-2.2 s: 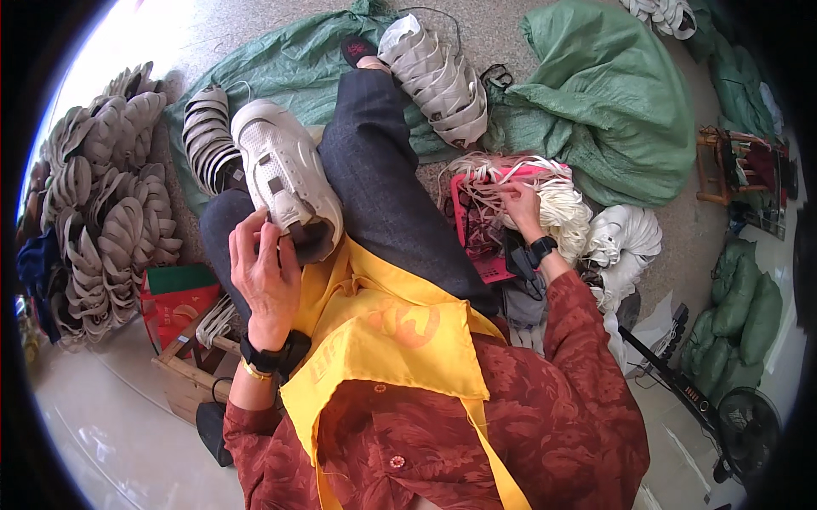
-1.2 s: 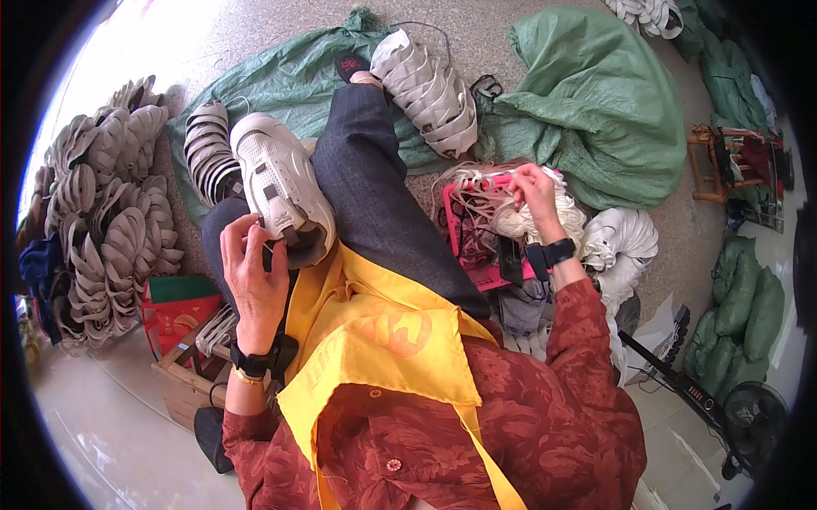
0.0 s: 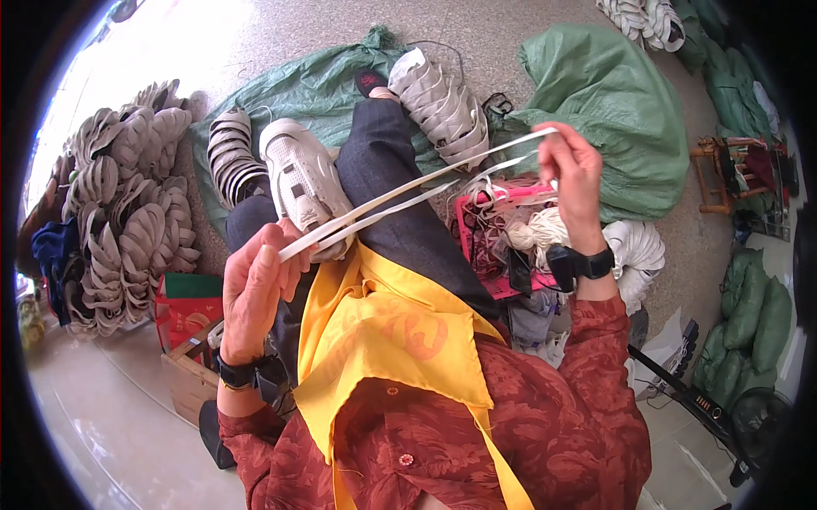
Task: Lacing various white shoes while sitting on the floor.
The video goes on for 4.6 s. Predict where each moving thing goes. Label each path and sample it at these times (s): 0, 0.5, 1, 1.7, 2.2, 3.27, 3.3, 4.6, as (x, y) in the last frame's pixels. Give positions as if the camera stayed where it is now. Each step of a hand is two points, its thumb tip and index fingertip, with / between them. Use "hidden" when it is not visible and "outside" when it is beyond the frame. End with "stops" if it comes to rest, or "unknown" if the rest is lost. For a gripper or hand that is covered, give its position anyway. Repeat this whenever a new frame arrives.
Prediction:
flat white shoelace: (415, 186) (430, 184) (347, 225) (325, 206) (313, 197) (322, 173) (321, 171) (300, 172)
left hand: (263, 240)/(290, 280) (285, 221)/(307, 249) (321, 232)/(328, 251) (305, 207)/(291, 203) (299, 206)/(283, 199) (298, 185)/(282, 194) (296, 180)/(280, 191) (299, 177)/(283, 182)
right hand: (550, 131)/(535, 125) (575, 146)/(577, 136) (370, 215)/(374, 215) (340, 205)/(342, 204) (328, 204)/(325, 199) (337, 178)/(340, 175) (336, 172)/(340, 169) (309, 167)/(311, 162)

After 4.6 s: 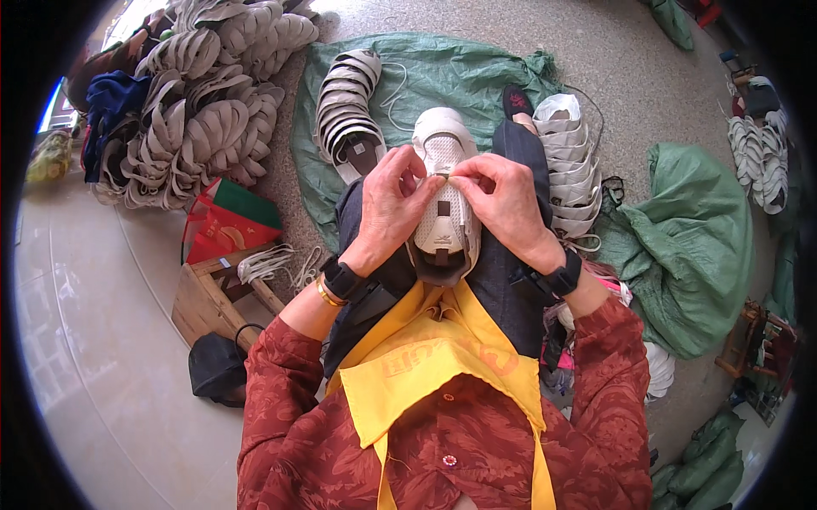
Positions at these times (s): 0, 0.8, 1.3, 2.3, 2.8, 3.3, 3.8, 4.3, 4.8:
left hand: (438, 178)/(420, 174) (405, 166)/(401, 166) (373, 192)/(364, 187) (258, 200)/(255, 200) (173, 236)/(171, 238) (178, 236)/(177, 237) (178, 234)/(176, 235) (171, 245)/(170, 246) (162, 212)/(160, 212)
right hand: (457, 178)/(461, 173) (474, 184)/(479, 177) (487, 191)/(485, 184) (583, 225)/(580, 221) (653, 252)/(651, 247) (684, 273)/(683, 260) (683, 289)/(683, 280) (690, 282)/(686, 283) (695, 255)/(687, 264)

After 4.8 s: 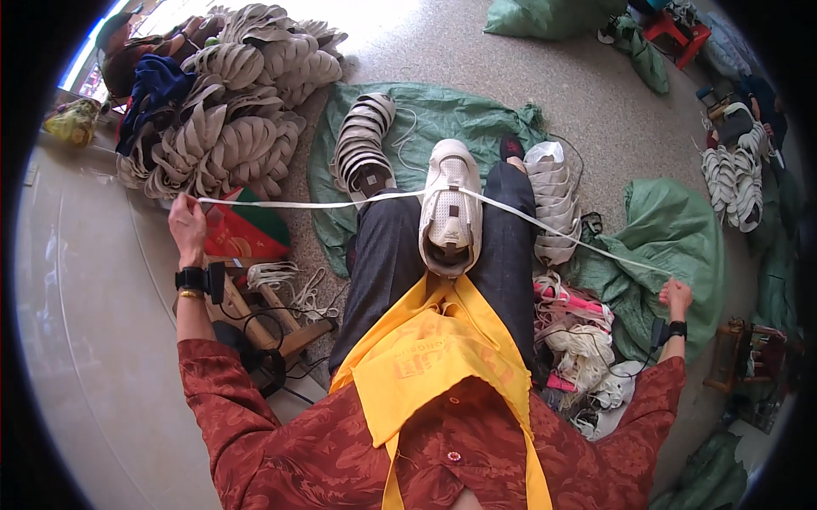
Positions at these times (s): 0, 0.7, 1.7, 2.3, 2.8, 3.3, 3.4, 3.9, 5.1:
left hand: (192, 198)/(190, 198) (334, 271)/(328, 276) (425, 204)/(421, 207) (432, 194)/(426, 195) (434, 186)/(431, 185) (436, 185)/(434, 185) (434, 188)/(434, 187) (441, 187)/(438, 183) (442, 187)/(432, 185)
right hand: (672, 274)/(665, 284) (573, 272)/(562, 277) (499, 216)/(494, 212) (493, 195)/(485, 180) (484, 184)/(484, 174) (480, 188)/(479, 168) (481, 189)/(480, 171) (484, 190)/(482, 174) (473, 193)/(481, 189)

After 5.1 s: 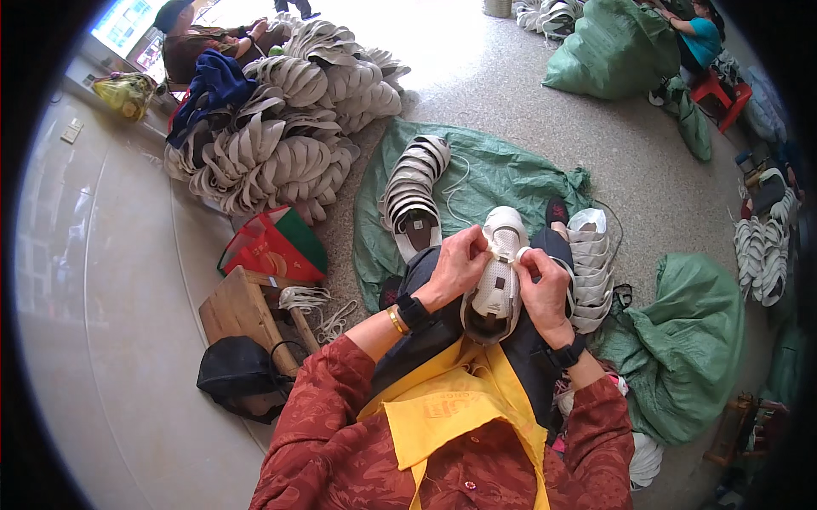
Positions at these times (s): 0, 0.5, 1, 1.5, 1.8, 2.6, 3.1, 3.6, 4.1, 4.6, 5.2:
flat white shoelace: (504, 258) (505, 257) (510, 261) (514, 264) (516, 265) (519, 261) (519, 261) (520, 262) (516, 266) (542, 277) (563, 255)
left hand: (490, 251)/(481, 247) (489, 250)/(474, 242) (500, 265)/(483, 253) (508, 269)/(489, 248) (507, 271)/(488, 251) (496, 275)/(487, 253) (490, 271)/(490, 254) (488, 268)/(490, 255) (489, 269)/(490, 251) (522, 277)/(519, 263) (552, 262)/(551, 263)
right hand: (519, 261)/(527, 259) (518, 260)/(527, 260) (517, 276)/(523, 265) (524, 274)/(529, 268) (521, 275)/(525, 271) (509, 277)/(512, 273) (499, 269)/(501, 263) (497, 264)/(501, 263) (511, 298)/(517, 296) (576, 284)/(578, 289) (587, 239)/(580, 226)

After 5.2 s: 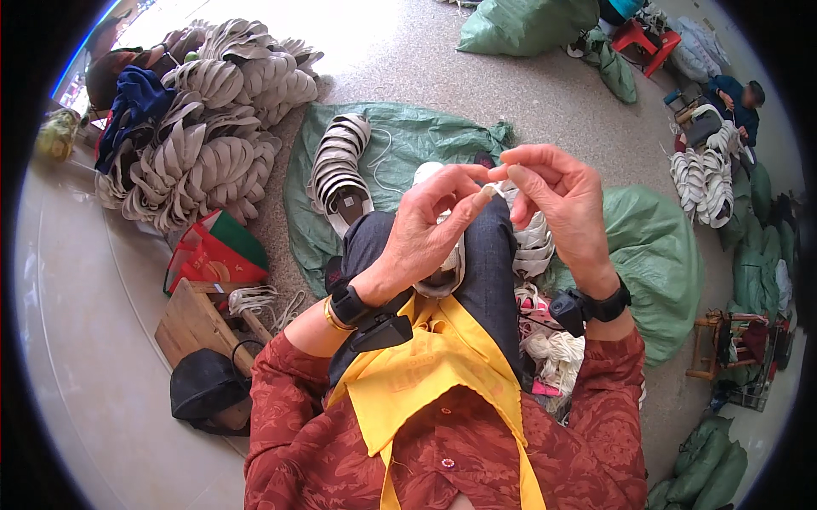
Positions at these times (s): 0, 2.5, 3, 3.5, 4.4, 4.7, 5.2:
flat white shoelace: (494, 187) (564, 149) (571, 165) (554, 205) (417, 225) (431, 222) (442, 221)
left hand: (484, 195)/(483, 198) (415, 199)/(414, 195) (450, 203)/(448, 196) (442, 215)/(434, 211) (272, 249)/(266, 252) (388, 220)/(380, 218) (425, 209)/(424, 202)

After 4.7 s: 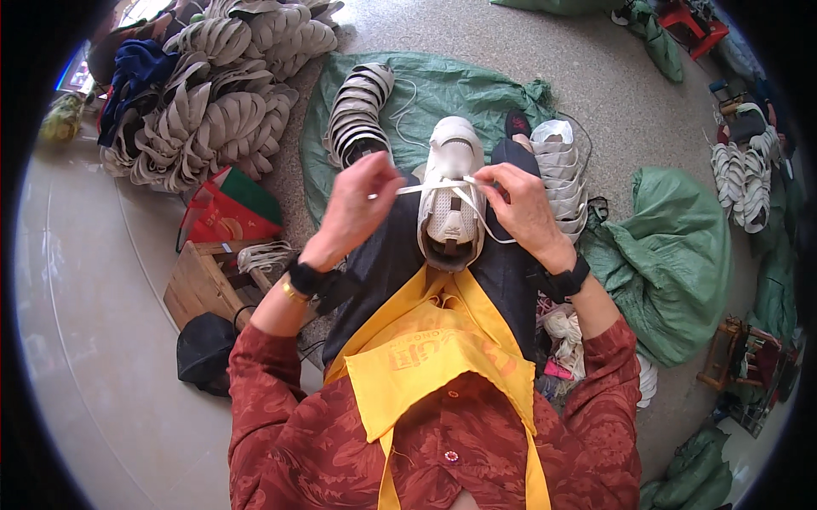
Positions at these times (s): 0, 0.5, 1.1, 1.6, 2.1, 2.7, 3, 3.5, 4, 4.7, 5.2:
left hand: (401, 180)/(391, 178) (444, 169)/(443, 162) (447, 173)/(440, 173) (446, 171)/(439, 177) (435, 164)/(432, 176) (435, 173)/(432, 170) (435, 170)/(437, 167) (441, 185)/(431, 183) (404, 195)/(391, 197) (404, 188)/(397, 183) (330, 202)/(324, 198)
right hand: (486, 186)/(483, 176) (486, 190)/(482, 180) (479, 181)/(477, 175) (486, 158)/(475, 165) (483, 158)/(474, 166) (479, 213)/(488, 209) (494, 216)/(501, 219) (508, 224)/(513, 224) (467, 206)/(483, 198) (494, 193)/(495, 191) (587, 244)/(587, 240)

